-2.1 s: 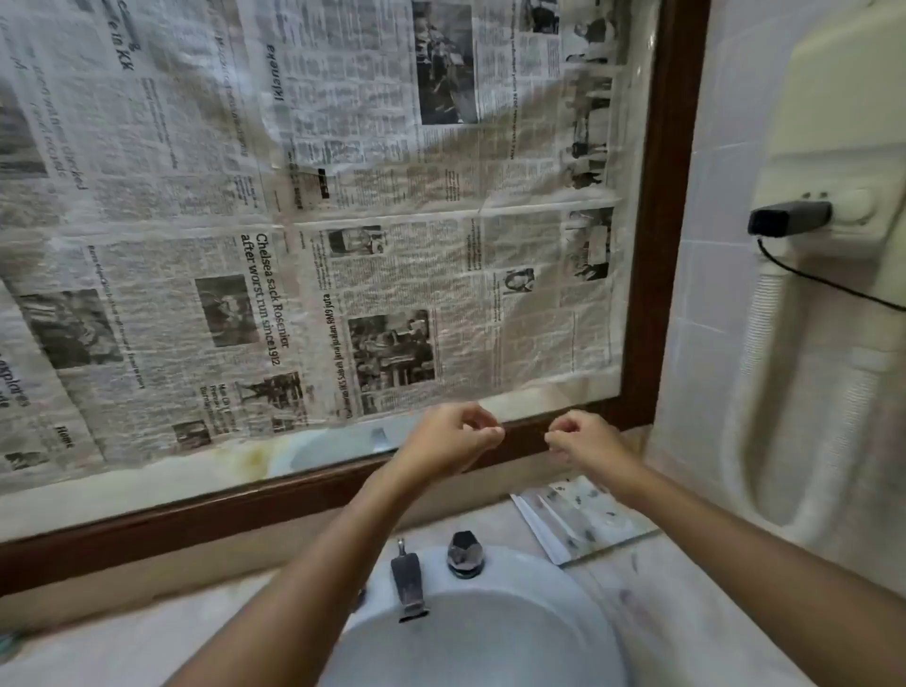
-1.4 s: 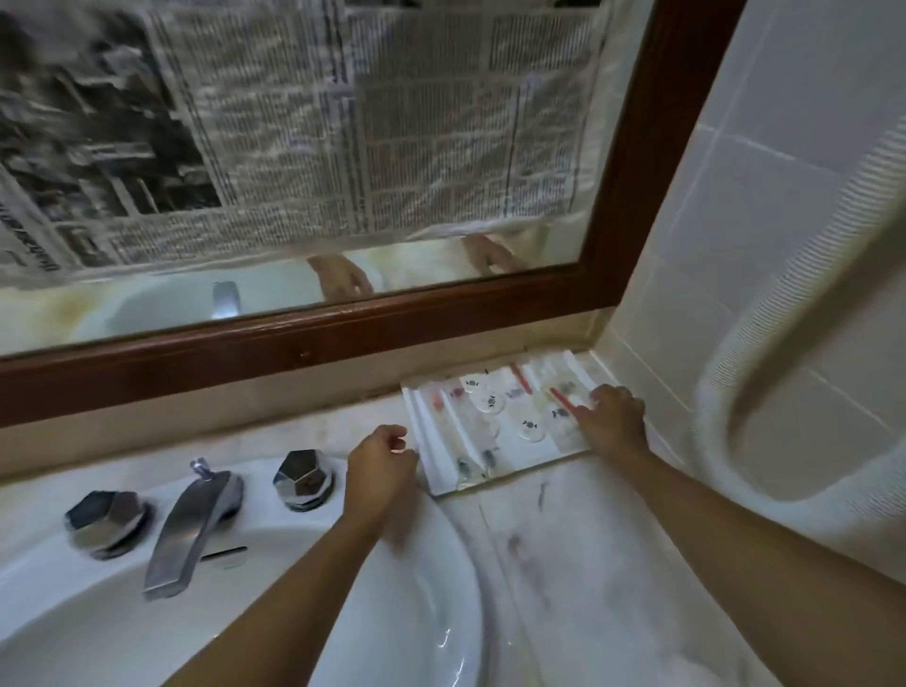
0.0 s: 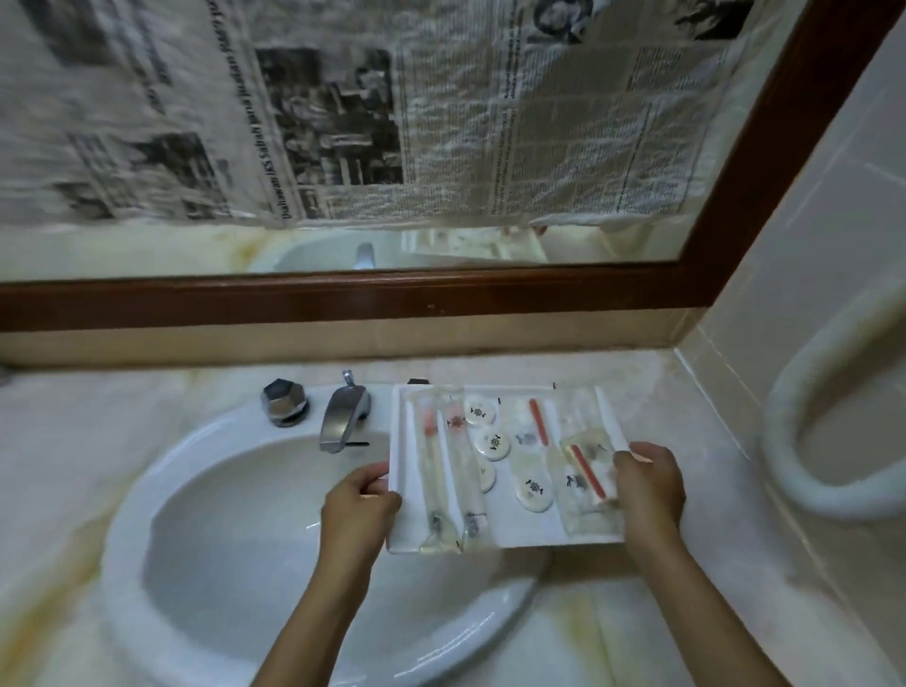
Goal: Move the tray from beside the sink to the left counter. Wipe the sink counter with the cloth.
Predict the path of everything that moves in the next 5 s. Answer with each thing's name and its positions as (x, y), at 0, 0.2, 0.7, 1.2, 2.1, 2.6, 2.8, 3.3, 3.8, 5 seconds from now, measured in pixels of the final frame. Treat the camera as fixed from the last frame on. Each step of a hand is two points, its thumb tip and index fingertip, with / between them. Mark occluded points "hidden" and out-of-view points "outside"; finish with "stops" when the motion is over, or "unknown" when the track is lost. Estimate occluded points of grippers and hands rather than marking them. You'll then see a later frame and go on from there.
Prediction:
white toiletries tray: (507, 469) (416, 529) outside outside outside outside outside stops
green cloth: hidden outside outside outside outside outside outside outside outside (159, 406)
left hand: (389, 506)/(402, 470) (269, 609)/(284, 561) outside outside outside outside outside outside outside outside
right hand: (618, 456)/(624, 444) (544, 494)/(548, 477) (68, 667)/(74, 648) outside outside outside outside outside outside (124, 413)/(153, 386)

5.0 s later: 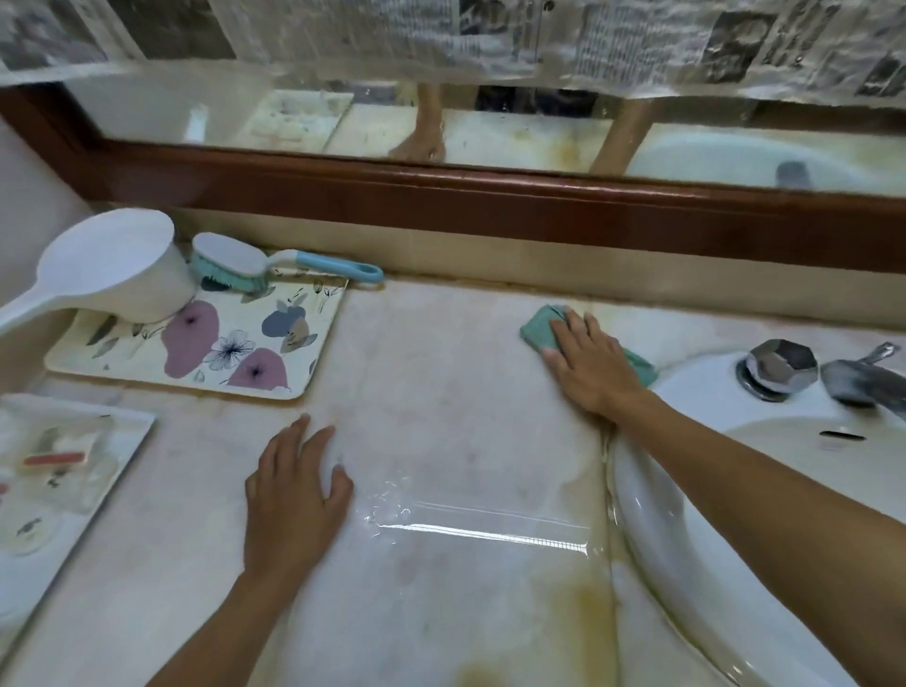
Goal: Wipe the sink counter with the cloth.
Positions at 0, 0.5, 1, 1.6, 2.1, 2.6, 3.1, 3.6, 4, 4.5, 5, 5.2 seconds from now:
green cloth: (580, 344) (508, 396) (500, 369) (493, 454) outside outside (484, 573) (595, 606) outside outside outside outside
left hand: (338, 470)/(327, 433) (339, 470)/(327, 436) (338, 470)/(327, 433) (334, 474)/(328, 440) (329, 476)/(334, 440) (342, 480)/(366, 453) (398, 480)/(413, 445) (399, 483)/(414, 449) (419, 510)/(436, 479) outside outside outside
right hand: (547, 347)/(554, 317) (474, 409)/(467, 375) (464, 370)/(466, 339) (450, 455)/(456, 413) outside/(476, 626) outside/(505, 670) (441, 550)/(470, 499) (557, 572)/(598, 536) outside outside outside outside

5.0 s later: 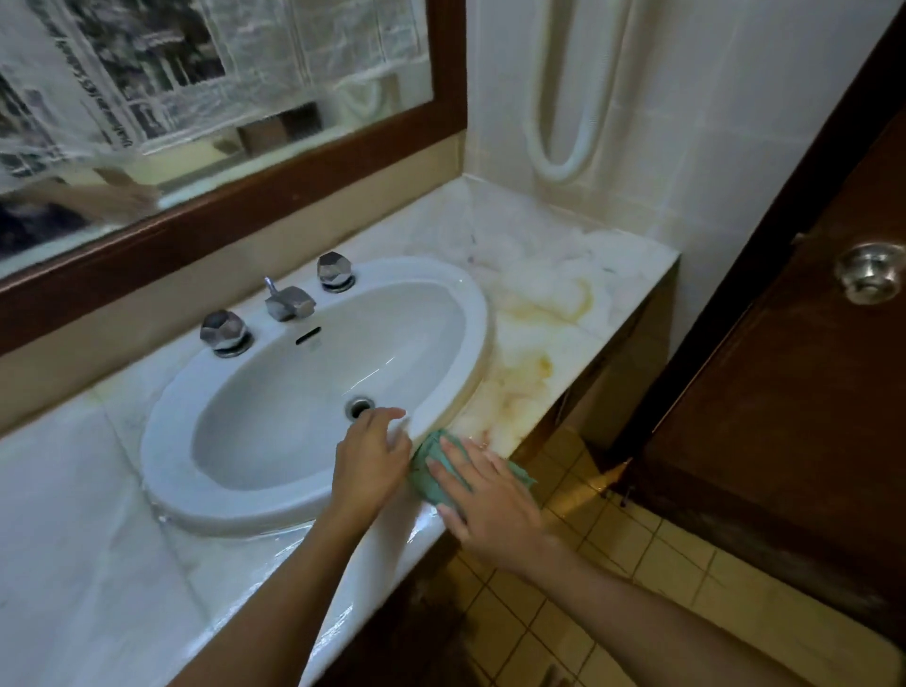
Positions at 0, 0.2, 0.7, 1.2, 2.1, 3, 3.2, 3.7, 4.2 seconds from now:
green cloth: (460, 469) (497, 415) (511, 397) (626, 272) (571, 240) (521, 225) (473, 226) (544, 223) (535, 296)
left hand: (401, 434)/(405, 414) (416, 403)/(423, 396) (417, 402)/(422, 406) (482, 304)/(453, 305) (480, 301)/(453, 298) (479, 300)/(453, 297) (478, 301)/(452, 298) (480, 302)/(453, 302) (482, 301)/(456, 308)
right hand: (439, 504)/(435, 459) (478, 440)/(471, 401) (500, 396)/(483, 393) (632, 252)/(619, 260) (551, 239)/(546, 225) (502, 228)/(492, 216) (455, 230)/(446, 219) (527, 231)/(514, 218) (516, 305)/(501, 286)

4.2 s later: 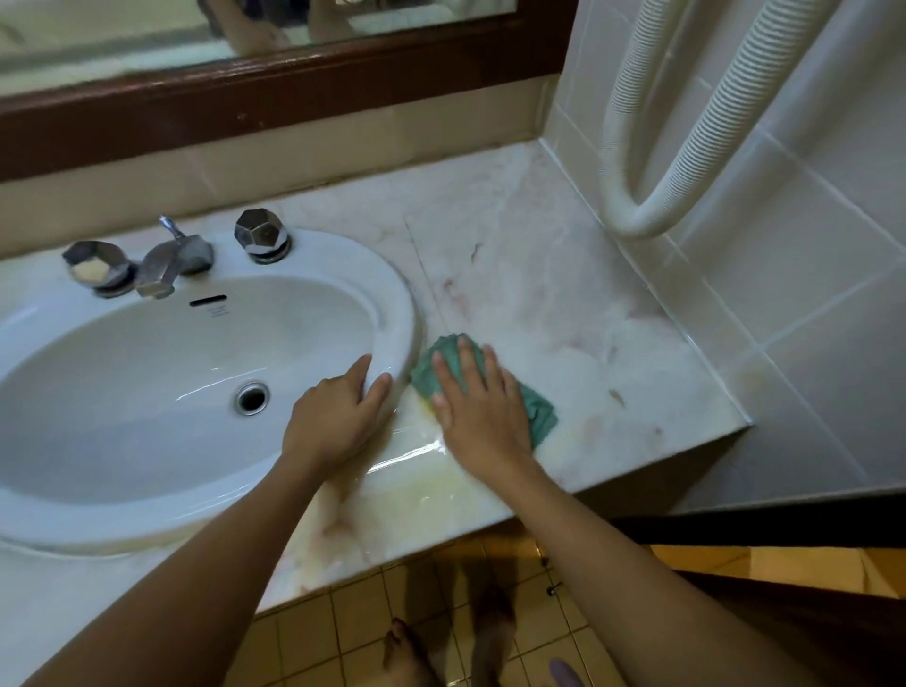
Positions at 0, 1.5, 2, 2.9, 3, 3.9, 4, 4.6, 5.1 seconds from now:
green cloth: (478, 390) (254, 580) (97, 613) outside outside outside outside outside outside
left hand: (385, 373)/(371, 355) (10, 625)/outside outside outside outside outside outside outside outside
right hand: (440, 394)/(445, 352) (210, 602)/(237, 526) (50, 637)/(67, 575) outside outside outside outside outside outside

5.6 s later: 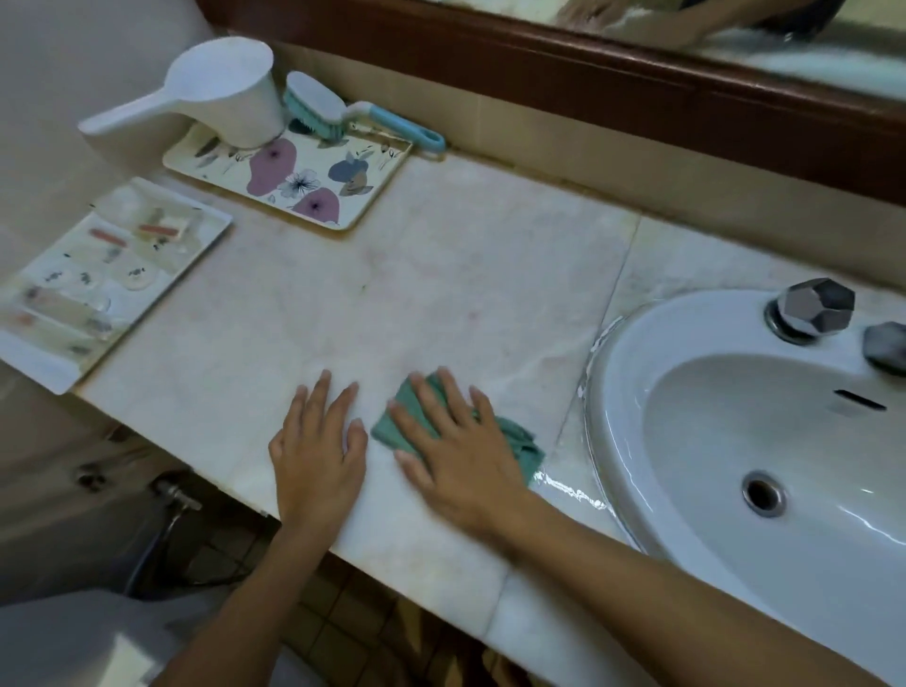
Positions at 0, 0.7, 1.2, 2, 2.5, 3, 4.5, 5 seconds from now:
green cloth: (453, 429) (460, 520) (509, 441) outside outside outside outside outside
left hand: (356, 422)/(352, 385) (333, 438)/(336, 399) (417, 438)/(419, 402) (601, 677)/(624, 611) outside outside outside outside
right hand: (401, 451)/(396, 400) (411, 525)/(417, 465) (467, 435)/(481, 389) outside outside outside outside outside

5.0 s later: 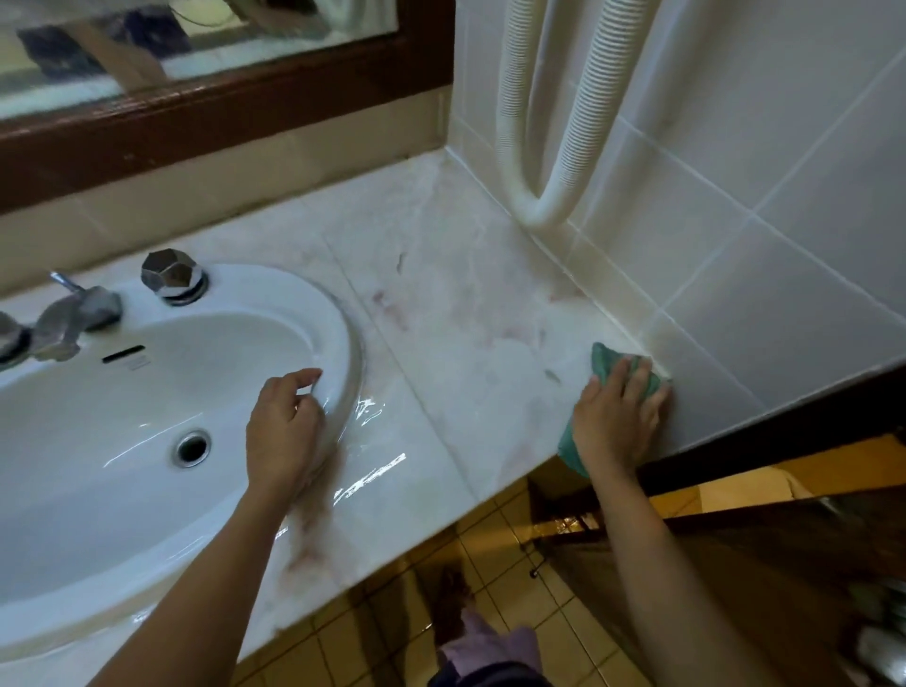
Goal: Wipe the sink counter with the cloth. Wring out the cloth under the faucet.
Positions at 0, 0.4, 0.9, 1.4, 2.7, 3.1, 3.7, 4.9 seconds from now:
green cloth: (602, 399) (483, 368) (368, 506) outside outside outside outside outside
left hand: (304, 404)/(319, 374) (304, 405)/(320, 377) (194, 603)/(211, 526) outside outside outside outside outside
right hand: (589, 382)/(622, 362) (449, 352)/(468, 317) (323, 503)/(340, 456) outside/(58, 680) outside outside outside (49, 430)/outside

